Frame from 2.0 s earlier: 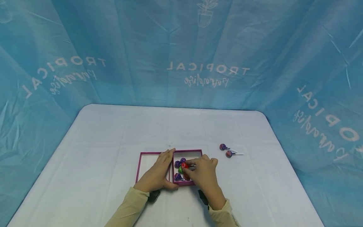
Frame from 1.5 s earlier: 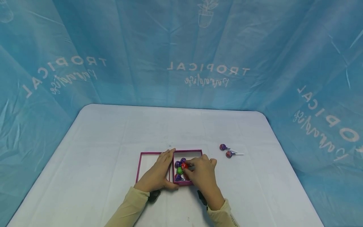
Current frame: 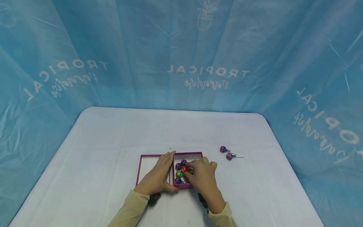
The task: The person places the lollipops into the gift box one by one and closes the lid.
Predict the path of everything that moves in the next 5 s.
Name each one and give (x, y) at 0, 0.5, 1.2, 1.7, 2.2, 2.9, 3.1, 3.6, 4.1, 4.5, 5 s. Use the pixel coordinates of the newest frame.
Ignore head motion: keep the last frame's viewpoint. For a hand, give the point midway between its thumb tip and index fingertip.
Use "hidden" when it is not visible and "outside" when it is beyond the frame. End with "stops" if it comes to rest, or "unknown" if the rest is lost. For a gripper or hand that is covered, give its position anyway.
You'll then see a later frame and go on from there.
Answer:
right hand: (185, 170) (187, 166) (225, 153) (231, 155) (234, 157) (233, 158) stops

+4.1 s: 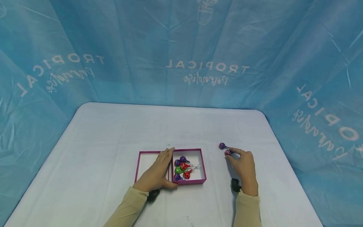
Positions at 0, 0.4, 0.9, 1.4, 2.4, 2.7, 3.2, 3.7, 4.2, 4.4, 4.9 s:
purple lollipop: (228, 153) (228, 153) (228, 154) (227, 154) (212, 151) (202, 152) (192, 157) (185, 160) (183, 161) stops
right hand: (230, 154) (230, 154) (230, 155) (229, 155) (213, 151) (202, 153) (192, 158) (185, 161) (183, 163) stops

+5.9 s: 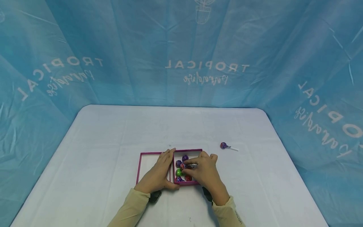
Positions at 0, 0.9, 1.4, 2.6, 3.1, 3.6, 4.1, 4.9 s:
right hand: (183, 168) (184, 168) (185, 165) (213, 146) (223, 144) (226, 146) stops

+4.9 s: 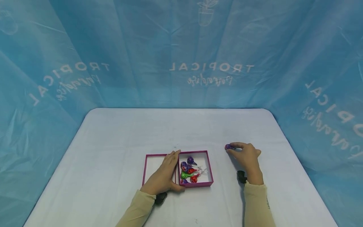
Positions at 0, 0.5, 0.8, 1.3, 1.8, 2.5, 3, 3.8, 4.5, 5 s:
purple lollipop: (228, 147) (219, 146) (211, 146) (203, 149) (194, 155) (188, 162) (189, 163) stops
right hand: (231, 148) (221, 147) (213, 148) (205, 150) (194, 156) (190, 164) (190, 164) (192, 165) (192, 164) (187, 165)

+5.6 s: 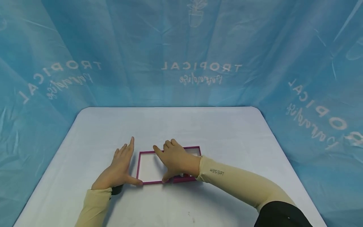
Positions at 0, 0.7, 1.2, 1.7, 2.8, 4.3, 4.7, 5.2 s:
magenta gift box lid: (153, 167) (153, 167) (153, 167) (148, 162) (181, 154) (187, 162) stops
left hand: (139, 161) (143, 165) (143, 165) (136, 157) (166, 156) (176, 162) (177, 165) (178, 165)
right hand: (159, 164) (162, 166) (161, 167) (157, 158) (200, 144) (202, 161) stops

